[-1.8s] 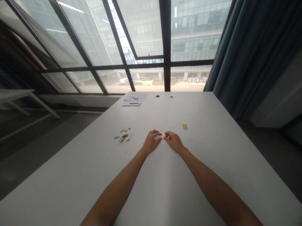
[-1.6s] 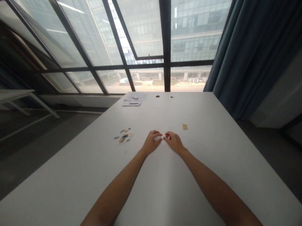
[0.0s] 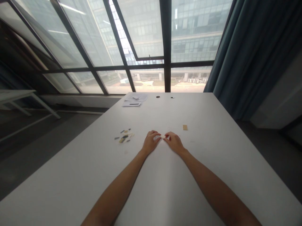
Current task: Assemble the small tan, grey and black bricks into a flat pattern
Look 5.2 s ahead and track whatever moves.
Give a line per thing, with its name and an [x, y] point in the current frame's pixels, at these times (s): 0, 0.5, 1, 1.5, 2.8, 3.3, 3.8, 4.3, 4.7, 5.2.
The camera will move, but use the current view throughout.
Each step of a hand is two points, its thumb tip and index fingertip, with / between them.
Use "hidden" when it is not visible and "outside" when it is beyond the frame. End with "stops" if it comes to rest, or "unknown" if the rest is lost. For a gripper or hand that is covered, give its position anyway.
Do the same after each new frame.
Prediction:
small cream brick piece: [162, 137] [162, 137] [162, 137] [162, 138] [191, 127] stops
right hand: [165, 139]/[165, 137] [165, 138]/[164, 138] [164, 140]/[163, 135] [164, 141]/[162, 136] [190, 129]/[191, 126] [190, 130]/[190, 127] stops

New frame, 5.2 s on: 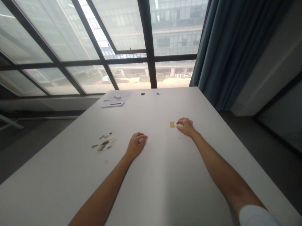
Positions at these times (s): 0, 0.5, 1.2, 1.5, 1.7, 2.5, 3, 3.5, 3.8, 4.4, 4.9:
right hand: [178, 126]/[177, 125] [177, 126]/[177, 124] [178, 124]/[178, 125] [178, 125]/[178, 125] [178, 125]/[178, 125] [180, 124]/[178, 124] [178, 115]/[175, 114] [156, 135]/[154, 135] [156, 138]/[153, 137] stops

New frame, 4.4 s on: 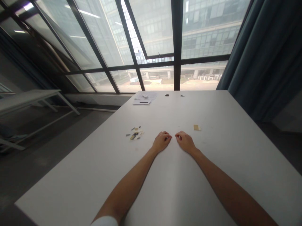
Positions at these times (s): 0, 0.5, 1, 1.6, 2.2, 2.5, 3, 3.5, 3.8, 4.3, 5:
thin grey brick: [133, 129] [133, 129] [133, 129] [133, 129] [133, 129] [133, 129] [133, 130] [134, 129] [134, 129] [156, 128] [173, 137]
left hand: [171, 138]/[173, 139] [171, 138]/[173, 139] [164, 132]/[166, 130] [130, 128]/[130, 127] [133, 131]/[132, 131] [133, 130]/[132, 131] [133, 129]/[132, 131] [132, 130]/[132, 130] [132, 130]/[132, 131] [155, 128]/[155, 129] [172, 139]/[172, 138]

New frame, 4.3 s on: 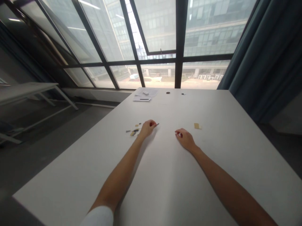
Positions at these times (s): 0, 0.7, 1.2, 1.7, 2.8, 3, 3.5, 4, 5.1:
thin grey brick: [157, 125] [174, 134] stops
left hand: [155, 125]/[155, 126] [172, 136]/[172, 135] stops

